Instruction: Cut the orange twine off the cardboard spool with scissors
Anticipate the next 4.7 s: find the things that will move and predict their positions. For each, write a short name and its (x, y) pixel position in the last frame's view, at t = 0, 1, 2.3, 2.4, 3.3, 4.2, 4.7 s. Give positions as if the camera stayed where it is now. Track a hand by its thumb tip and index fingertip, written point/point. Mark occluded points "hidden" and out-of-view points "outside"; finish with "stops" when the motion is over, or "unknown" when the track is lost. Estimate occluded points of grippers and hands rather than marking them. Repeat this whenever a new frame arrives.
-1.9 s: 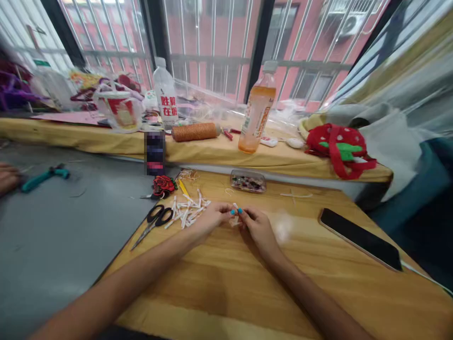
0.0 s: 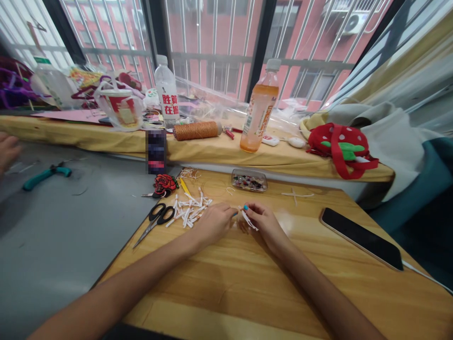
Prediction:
bundle of white paper strips: (247, 218) (243, 222) (243, 219) (243, 220) (246, 228) (238, 227) (214, 219)
left hand: (230, 215)/(237, 215) (228, 220)/(230, 220) (235, 213)/(234, 211) (234, 213)/(234, 215) (245, 214)/(244, 218) (240, 216)/(236, 216) (216, 206)/(211, 211)
right hand: (243, 208)/(245, 210) (249, 210)/(250, 210) (248, 207)/(249, 205) (248, 207)/(248, 205) (245, 209)/(246, 206) (245, 212)/(244, 211) (294, 195)/(289, 185)

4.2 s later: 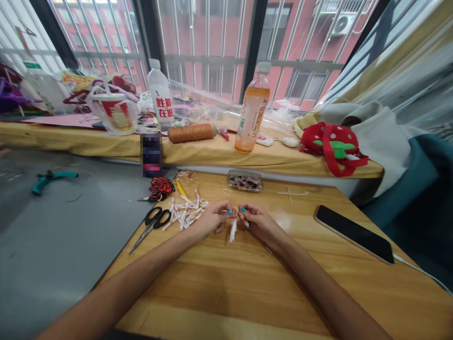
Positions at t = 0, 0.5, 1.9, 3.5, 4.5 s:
bundle of white paper strips: (234, 228) (211, 221) hidden (237, 205) (238, 204)
long thin white string: (294, 194) (284, 194) hidden hidden hidden
left hand: (236, 217)/(232, 217) (212, 207)/(207, 213) (234, 212)/(240, 205) unknown
right hand: (240, 213)/(240, 211) (289, 193)/(284, 184) (238, 210)/(234, 210) (239, 208)/(237, 214) (241, 206)/(238, 212)

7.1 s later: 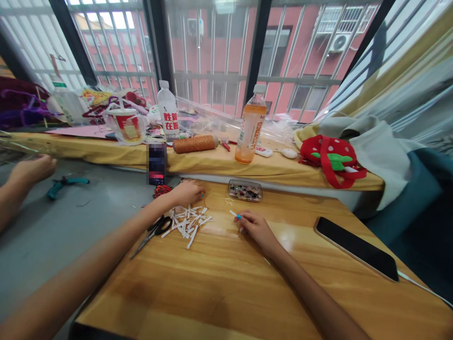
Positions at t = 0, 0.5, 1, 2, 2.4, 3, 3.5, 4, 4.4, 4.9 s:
bundle of white paper strips: (234, 214) (234, 215) (240, 214) (269, 274) (289, 240) (253, 197) (253, 199) stops
clear plastic box of small items: (245, 191) (251, 191) (271, 197) stops
piece of orange twine: (205, 201) hidden hidden hidden (228, 208) (228, 198) (227, 185) (220, 201) (224, 201) (222, 190)
left hand: (200, 194)/(202, 194) (231, 196)/(234, 196) (217, 197)/(218, 195) (219, 194)/(222, 187) (229, 196)/(230, 196) (227, 195)/(228, 196) (226, 177)/(229, 179) (215, 200)/(220, 200) (220, 201)/(221, 205) (221, 176)/(224, 178)
right hand: (239, 217)/(234, 222) (238, 217)/(235, 224) (246, 215)/(238, 215) (281, 277)/(265, 253) (291, 232)/(291, 245) (256, 200)/(251, 207) (254, 202)/(249, 206) stops

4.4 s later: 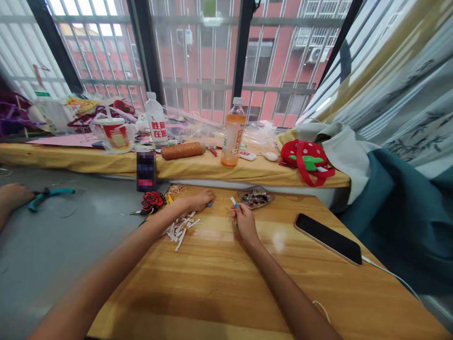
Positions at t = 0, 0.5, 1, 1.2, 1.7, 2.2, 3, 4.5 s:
bundle of white paper strips: (234, 201) (234, 201) (226, 210) (219, 209) (216, 213) (214, 213) (215, 213) hidden
piece of orange twine: (212, 204) (209, 193) (219, 217) (217, 223) (216, 228) (214, 226) (216, 226) (221, 231)
left hand: (208, 204)/(209, 208) (208, 180)/(211, 182) (220, 208)/(223, 208) (220, 216)/(221, 206) (217, 214)/(217, 208) (217, 215)/(220, 210) (215, 215)/(217, 206) (218, 222)/(221, 223)
right hand: (236, 205)/(232, 210) (235, 204)/(232, 208) (226, 210)/(221, 213) (223, 213)/(217, 211) (218, 218)/(213, 212) (217, 218)/(214, 219) (219, 216)/(213, 217) (222, 216)/(220, 224)

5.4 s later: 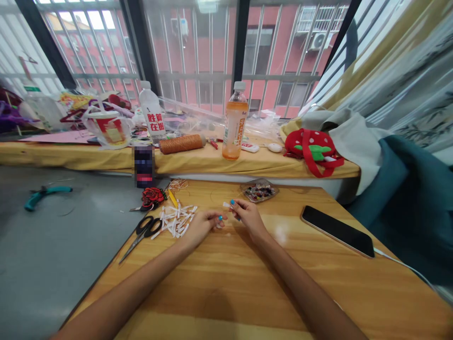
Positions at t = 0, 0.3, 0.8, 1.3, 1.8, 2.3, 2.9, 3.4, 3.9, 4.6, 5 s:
bundle of white paper strips: (227, 206) (216, 227) (220, 217) (223, 209) (223, 210) (224, 211) (228, 219) (238, 214) hidden hidden (236, 229)
piece of orange twine: (223, 225) (214, 218) (218, 222) (227, 227) (225, 224) (223, 220) (225, 224) (227, 230) hidden hidden (222, 223)
left hand: (221, 220)/(227, 220) (207, 213)/(212, 213) (213, 216)/(218, 222) (222, 220)/(227, 227) (220, 216)/(222, 218) (217, 214)/(224, 210) (217, 223)/(222, 216) (228, 223)/(227, 234) unknown
right hand: (231, 202)/(229, 209) (222, 219)/(224, 228) (225, 210)/(225, 220) (229, 205)/(227, 215) (225, 212)/(224, 221) (227, 206)/(226, 215) (225, 211)/(226, 218) (236, 204)/(235, 210) (220, 228)/(218, 235) (221, 222)/(221, 223) (225, 217)/(230, 226)

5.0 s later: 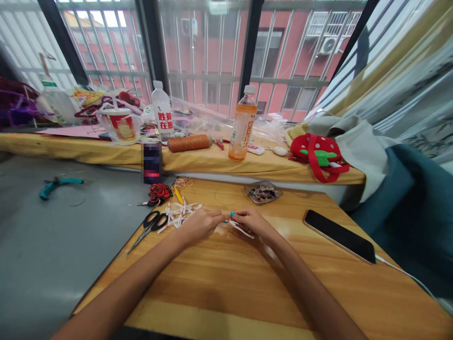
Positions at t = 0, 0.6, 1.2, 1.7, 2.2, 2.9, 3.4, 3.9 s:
bundle of white paper strips: (240, 229) (246, 221) (224, 221) (233, 219) (235, 219) stops
piece of orange twine: (226, 222) hidden hidden (222, 220) (223, 220) (221, 211) (225, 215) (222, 205)
left hand: (217, 221)/(229, 221) (229, 218)/(234, 225) (222, 221)/(219, 228) (223, 213)/(221, 220) (222, 213)/(225, 217) (213, 208)/(219, 206) (221, 212)/(222, 212) (214, 200)/(214, 209)
right hand: (229, 216)/(234, 225) (231, 220)/(230, 224) (227, 223)/(223, 228) (228, 211)/(222, 212) (229, 210)/(225, 211) (231, 209)/(229, 211) stops

